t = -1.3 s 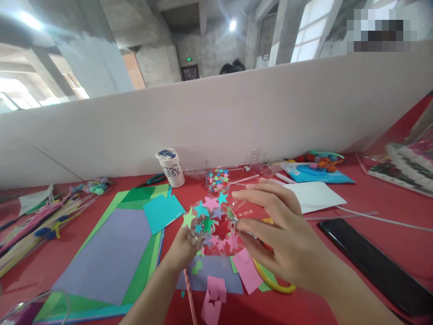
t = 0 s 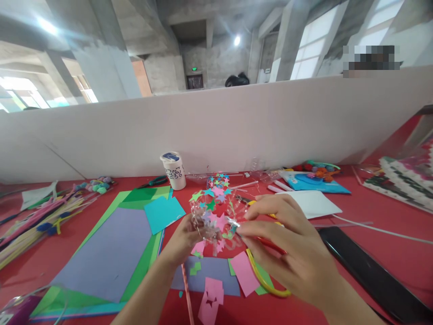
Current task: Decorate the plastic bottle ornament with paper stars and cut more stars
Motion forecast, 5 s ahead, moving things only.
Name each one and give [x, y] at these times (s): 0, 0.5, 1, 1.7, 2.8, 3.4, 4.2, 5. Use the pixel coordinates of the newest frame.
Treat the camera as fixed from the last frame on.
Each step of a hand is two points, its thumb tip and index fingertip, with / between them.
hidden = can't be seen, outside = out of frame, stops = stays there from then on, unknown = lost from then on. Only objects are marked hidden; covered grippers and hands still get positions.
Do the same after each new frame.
left hand: [216, 231]/[208, 219] [218, 233]/[208, 230] [218, 233]/[208, 224] [218, 227]/[205, 218] [209, 229]/[198, 226] [214, 230]/[197, 224] [217, 231]/[205, 226] [209, 230]/[196, 228]
right hand: [251, 232]/[243, 238] [246, 232]/[235, 233] [243, 233]/[232, 230] [236, 232]/[234, 236] [235, 230]/[237, 233] [232, 230]/[247, 243] [233, 228]/[241, 235] [229, 225]/[240, 240]

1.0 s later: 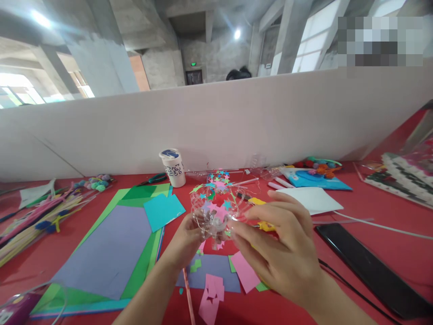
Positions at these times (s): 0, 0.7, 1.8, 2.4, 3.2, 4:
left hand: [218, 231]/[208, 221] [219, 225]/[205, 216] [209, 226]/[198, 223] [214, 228]/[196, 222] [218, 229]/[205, 224] [209, 227]/[196, 225]
right hand: [244, 230]/[233, 228] [237, 229]/[235, 233] [236, 228]/[237, 230] [232, 227]/[248, 241] [234, 226]/[242, 233] [230, 222]/[241, 238]

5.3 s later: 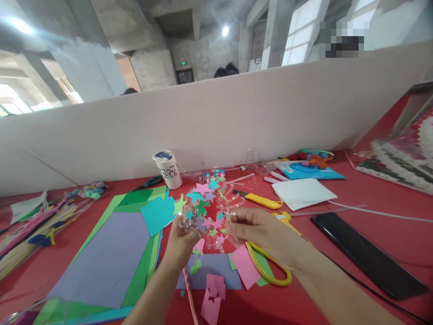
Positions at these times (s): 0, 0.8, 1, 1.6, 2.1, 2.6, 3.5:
left hand: [203, 227]/[190, 223] [214, 223]/[206, 217] [215, 224]/[208, 218] [210, 224]/[193, 217] [211, 227]/[194, 227] [209, 226]/[196, 219] unknown
right hand: [223, 226]/[235, 238] [226, 222]/[231, 224] [228, 217]/[234, 220] [238, 221]/[232, 224] [234, 222]/[233, 230] [234, 223]/[233, 229] [235, 226]/[228, 232]

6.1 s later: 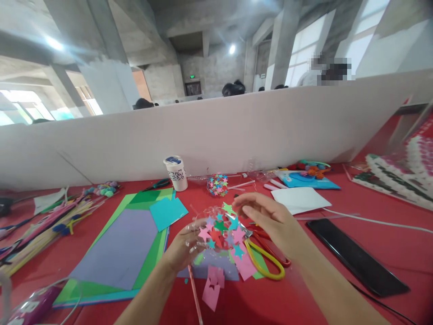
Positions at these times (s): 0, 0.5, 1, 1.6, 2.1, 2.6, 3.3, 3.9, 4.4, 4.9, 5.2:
clear plastic ornament with paper stars: hidden [223, 280] [218, 259] [214, 246] [205, 240] [220, 259] [221, 256] [223, 251] [220, 249] [217, 247] [214, 247]
right hand: [243, 206]/[236, 206] [243, 246]/[239, 249] [240, 228]/[236, 228] [244, 244]/[238, 237] [229, 253]/[225, 242] [227, 251]/[227, 238] [235, 237]/[232, 234] [237, 240]/[232, 235] [234, 239]/[230, 235] [237, 262]/[226, 253] [232, 261]/[222, 254]

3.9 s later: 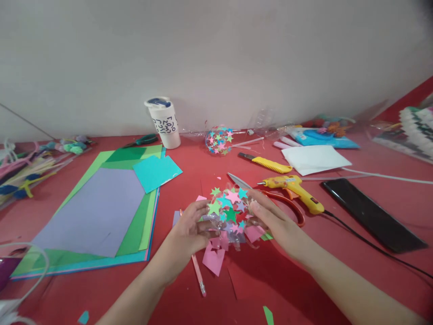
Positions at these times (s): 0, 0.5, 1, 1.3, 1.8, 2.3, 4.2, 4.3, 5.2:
clear plastic ornament with paper stars: [229, 214] [224, 212] [221, 210] [217, 210] [219, 213] [223, 214] [218, 213] stops
yellow hot glue gun: [293, 185] [293, 185] [293, 185] [293, 185] [293, 185] [293, 185] hidden [277, 176] [278, 176]
left hand: [210, 239]/[210, 205] [218, 237]/[212, 210] [209, 232]/[197, 211] [210, 232]/[201, 208] [204, 238]/[204, 198] [202, 234]/[208, 202] [217, 183]/[218, 182] [220, 185]/[221, 183] unknown
right hand: [249, 202]/[238, 195] [247, 200]/[237, 195] [252, 228]/[242, 219] [243, 226]/[231, 219] [273, 199]/[275, 204] [286, 196]/[285, 202] unknown

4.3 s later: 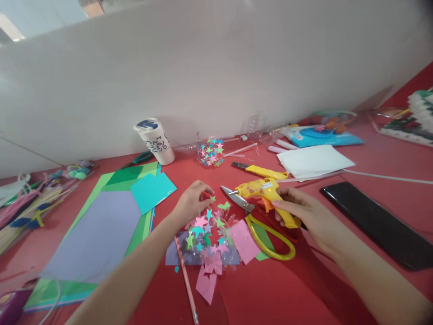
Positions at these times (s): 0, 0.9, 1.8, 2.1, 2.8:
yellow hot glue gun: [267, 190] [267, 191] [270, 191] [280, 197] [241, 237]
small pink paper star: [212, 192] hidden [201, 195] [193, 215] [217, 263]
right hand: [269, 200]/[275, 200] [270, 199]/[275, 199] [271, 203]/[275, 201] [268, 215]/[271, 224] [221, 272]/[218, 266]

